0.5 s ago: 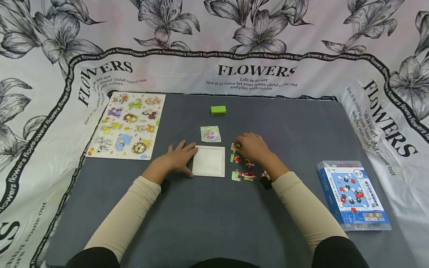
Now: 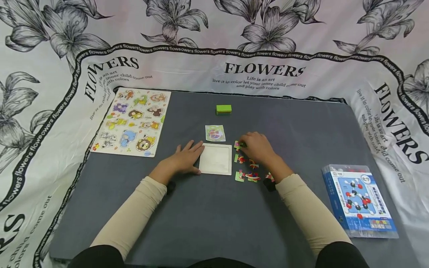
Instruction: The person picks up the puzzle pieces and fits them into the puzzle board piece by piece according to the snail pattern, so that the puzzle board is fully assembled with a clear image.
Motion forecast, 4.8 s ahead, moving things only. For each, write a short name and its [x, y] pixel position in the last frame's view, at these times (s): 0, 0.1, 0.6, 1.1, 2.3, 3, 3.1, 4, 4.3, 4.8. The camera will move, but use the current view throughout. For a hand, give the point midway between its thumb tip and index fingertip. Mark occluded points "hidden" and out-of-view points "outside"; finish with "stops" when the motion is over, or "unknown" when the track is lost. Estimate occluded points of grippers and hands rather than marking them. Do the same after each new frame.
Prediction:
green corner puzzle piece with pink flower: [238, 144] [233, 145] [209, 151] stops
green edge puzzle piece: [252, 149] [252, 149] [252, 149] [252, 149] [252, 150] [225, 150] [221, 150] [216, 151] stops
right hand: [242, 146] [237, 146] [214, 153] [212, 151] [255, 152] [229, 150] [226, 150] [219, 152] [224, 148] [254, 146]

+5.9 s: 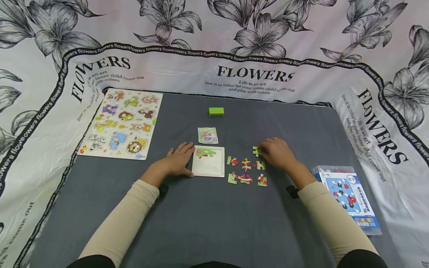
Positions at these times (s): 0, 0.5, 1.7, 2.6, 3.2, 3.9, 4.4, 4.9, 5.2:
light green corner puzzle piece: [257, 151] [229, 149] [214, 154] stops
green and red edge puzzle piece: [232, 161] [232, 161] hidden hidden hidden [230, 162] [226, 160] [200, 159] [198, 160]
right hand: [262, 151] [234, 151] [219, 157] [218, 156] [220, 155] [232, 163] [228, 161] [205, 161] [202, 161]

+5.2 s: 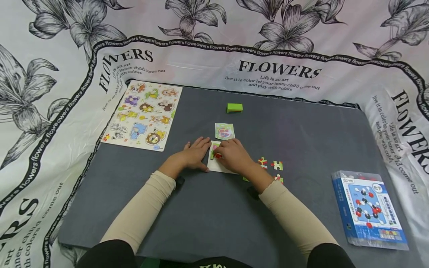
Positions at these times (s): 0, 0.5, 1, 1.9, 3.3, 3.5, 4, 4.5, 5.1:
red and orange cross-shaped puzzle piece: [263, 162] [263, 162] [263, 162] hidden [250, 161] [235, 159] [225, 157] stops
right hand: [219, 157] [221, 156] [221, 155] [241, 154] [253, 161] [240, 160] [229, 158] [228, 157] [241, 158]

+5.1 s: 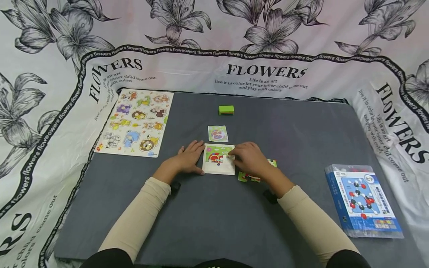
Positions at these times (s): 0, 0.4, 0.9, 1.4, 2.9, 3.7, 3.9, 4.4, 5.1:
green and cream edge puzzle piece: [273, 163] [272, 163] [271, 164] [270, 164] [228, 159] stops
pale green corner puzzle piece with red tip: [242, 176] [242, 176] [242, 176] [242, 176] [242, 176] [242, 176] [242, 176] [242, 177] [221, 168]
right hand: [234, 158] [259, 159] [275, 164] [275, 164] [230, 161] [242, 168] [245, 172] [244, 176] [225, 169]

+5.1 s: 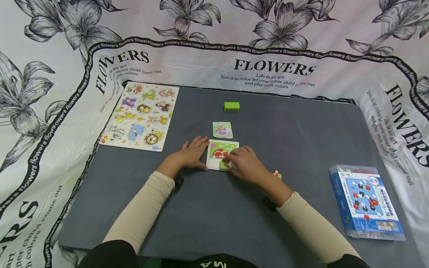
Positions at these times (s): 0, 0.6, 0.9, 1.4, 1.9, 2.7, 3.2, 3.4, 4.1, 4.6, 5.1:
pale green corner puzzle piece with red tip: [225, 164] [214, 161] stops
red and white striped puzzle piece: [261, 174] [261, 174] [261, 174] [261, 174] [260, 174] [259, 175] [258, 173] [252, 171] [223, 162] stops
right hand: [229, 165] [219, 163] [218, 164] [219, 165] [240, 166] [261, 173] [259, 173] [254, 170] [226, 164] [224, 164] [231, 166]

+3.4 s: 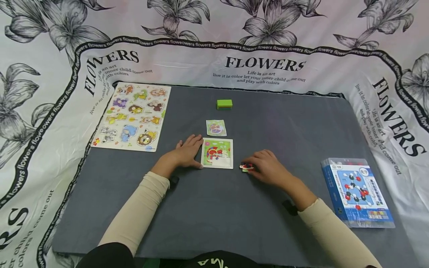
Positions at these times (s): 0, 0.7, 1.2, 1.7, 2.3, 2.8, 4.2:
red and white striped puzzle piece: [247, 167] [217, 160] stops
green, red and pink corner puzzle piece: [271, 171] [271, 171] [271, 171] [271, 171] [271, 171] [271, 173] [226, 160]
right hand: [248, 167] [221, 162] [218, 161] [226, 163] [262, 167] [271, 172] [230, 164]

